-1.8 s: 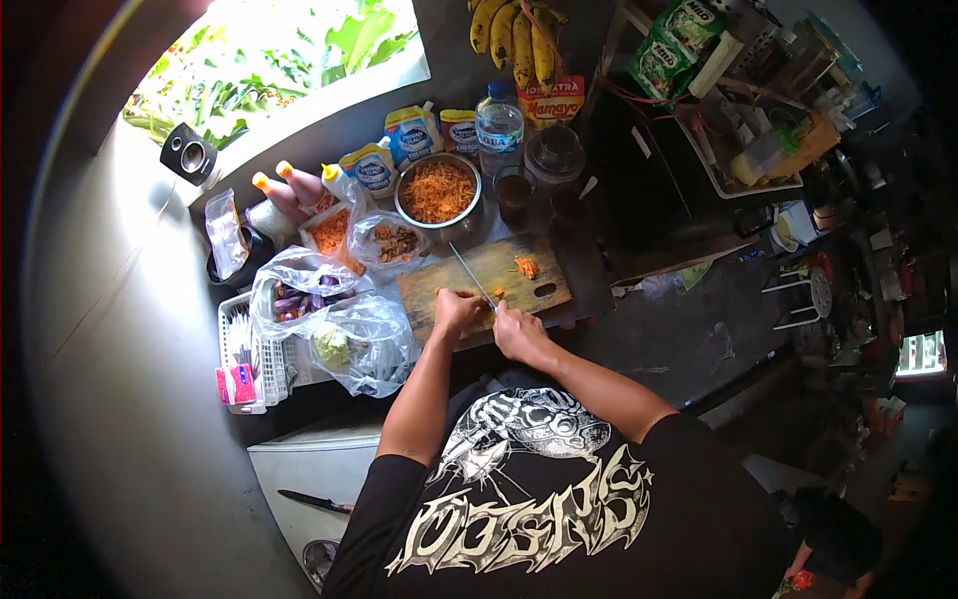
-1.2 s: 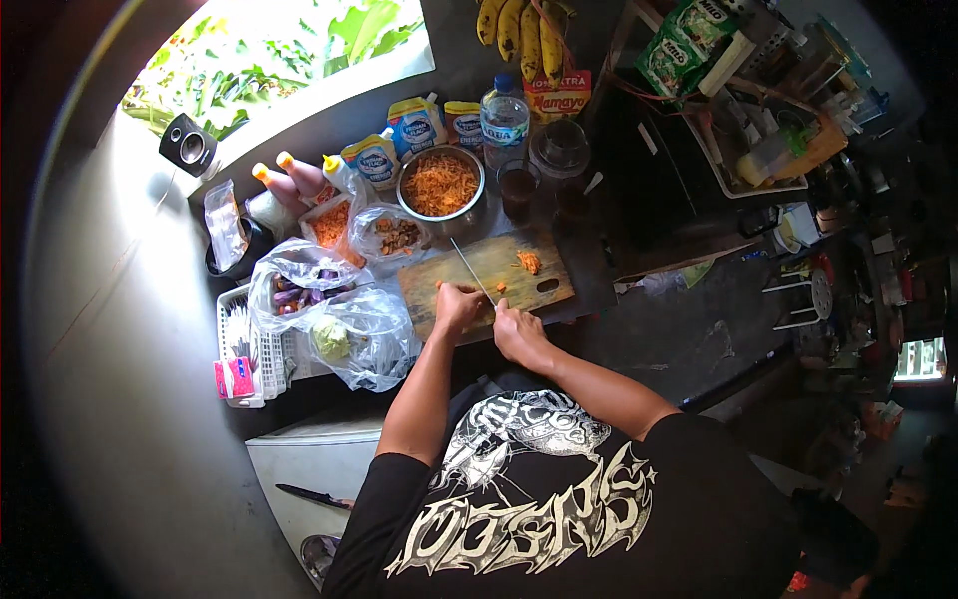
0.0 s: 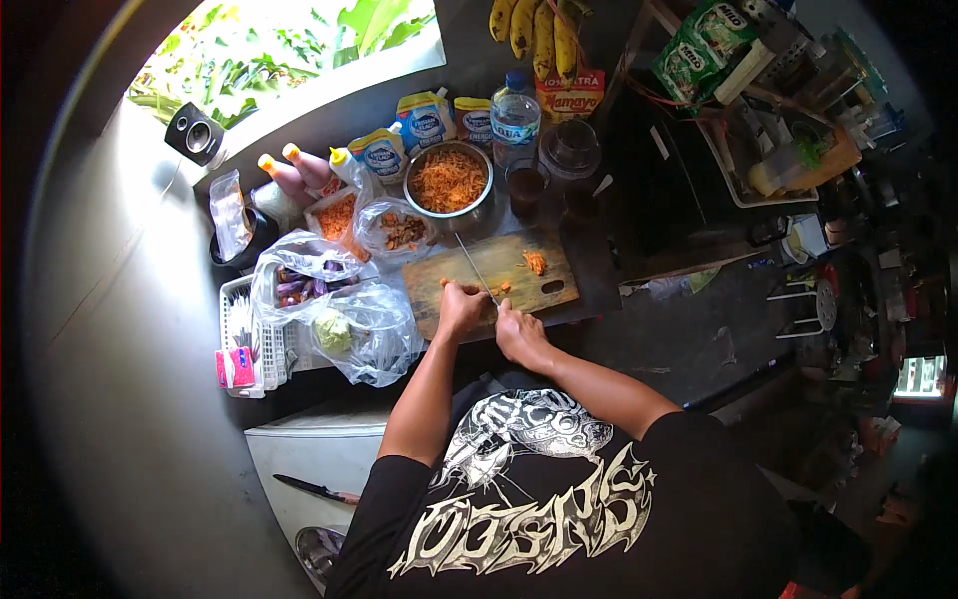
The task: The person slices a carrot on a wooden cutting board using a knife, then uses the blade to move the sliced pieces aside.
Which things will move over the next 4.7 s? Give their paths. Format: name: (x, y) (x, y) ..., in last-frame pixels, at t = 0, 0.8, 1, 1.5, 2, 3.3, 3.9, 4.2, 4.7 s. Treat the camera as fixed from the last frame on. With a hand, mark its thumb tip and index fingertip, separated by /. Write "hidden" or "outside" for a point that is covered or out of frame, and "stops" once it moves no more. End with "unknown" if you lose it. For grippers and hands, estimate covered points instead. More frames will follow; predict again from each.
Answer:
kitchen knife with blue handle: (479, 274) (500, 274) (488, 273) (522, 276) (497, 280) (502, 279) (497, 274) stops
left hand: (484, 294)/(485, 298) (483, 296)/(479, 294) (480, 304)/(477, 301) (480, 314)/(479, 310) (483, 309)/(483, 304) (509, 300)/(503, 297) stops
right hand: (507, 321)/(509, 310) (518, 313)/(529, 305) (504, 315)/(513, 309) (537, 314)/(545, 309) (512, 317)/(522, 313) stops

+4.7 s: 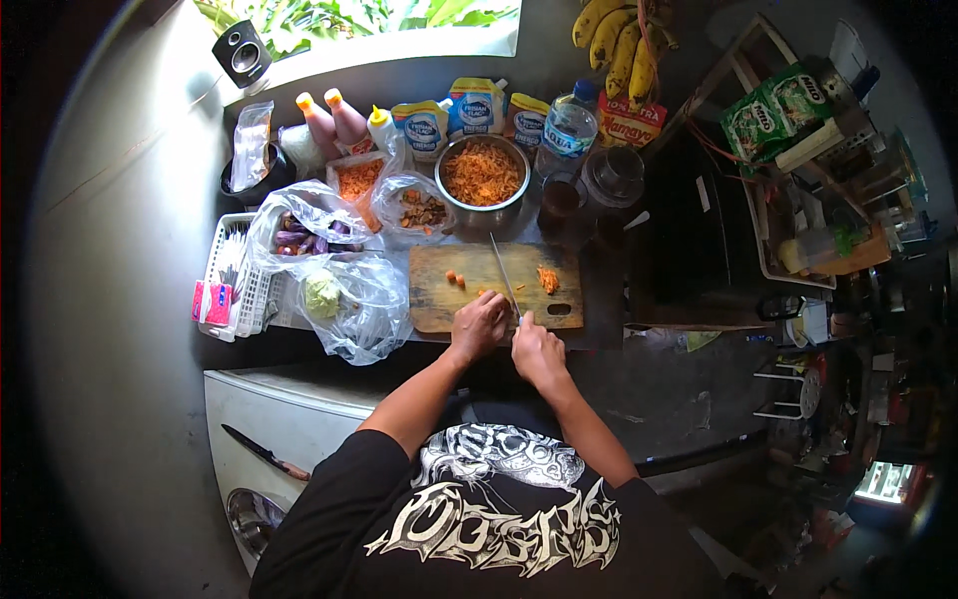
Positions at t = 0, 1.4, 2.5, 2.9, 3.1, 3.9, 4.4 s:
left hand: (509, 312)/(504, 311) (485, 303)/(481, 294) (503, 315)/(502, 309) stops

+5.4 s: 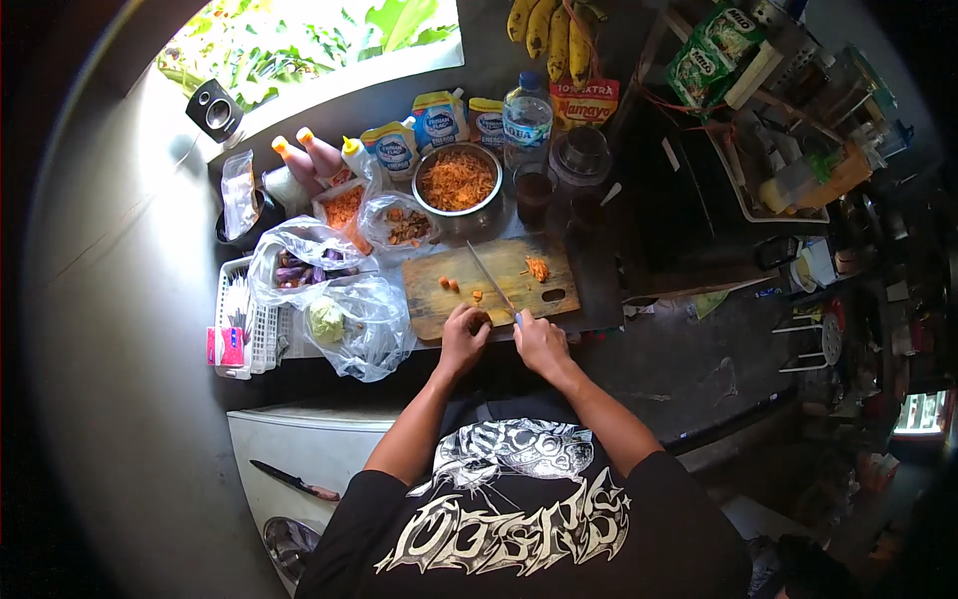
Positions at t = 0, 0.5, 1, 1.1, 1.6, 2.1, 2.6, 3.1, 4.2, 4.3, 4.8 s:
kitchen knife with blue handle: (495, 285) (512, 268) (505, 278) (500, 281) (488, 279) (486, 276) (484, 279) (490, 286) (502, 292) (504, 290) (510, 292)
carrot piece: (477, 295) (477, 295) (491, 307) (492, 308) (491, 307) (496, 302) (487, 302) (477, 295) (477, 294) (477, 294) (486, 301)
left hand: (489, 323)/(486, 319) (484, 315)/(480, 311) (500, 307)/(496, 304) (499, 308)/(496, 305) (497, 309)/(495, 305) (495, 305)/(495, 302) (493, 306)/(492, 304) (485, 319)/(482, 316) (498, 320)/(502, 286) (482, 317)/(482, 287) (486, 305)/(483, 304)
right hand: (517, 326)/(526, 323) (524, 310)/(535, 305) (514, 319)/(525, 316) (512, 321)/(523, 316) (513, 325)/(519, 318) (509, 315)/(518, 310) (507, 320)/(516, 315) (508, 324)/(517, 319) (523, 327)/(531, 317) (527, 326)/(534, 319) (530, 329)/(537, 321)

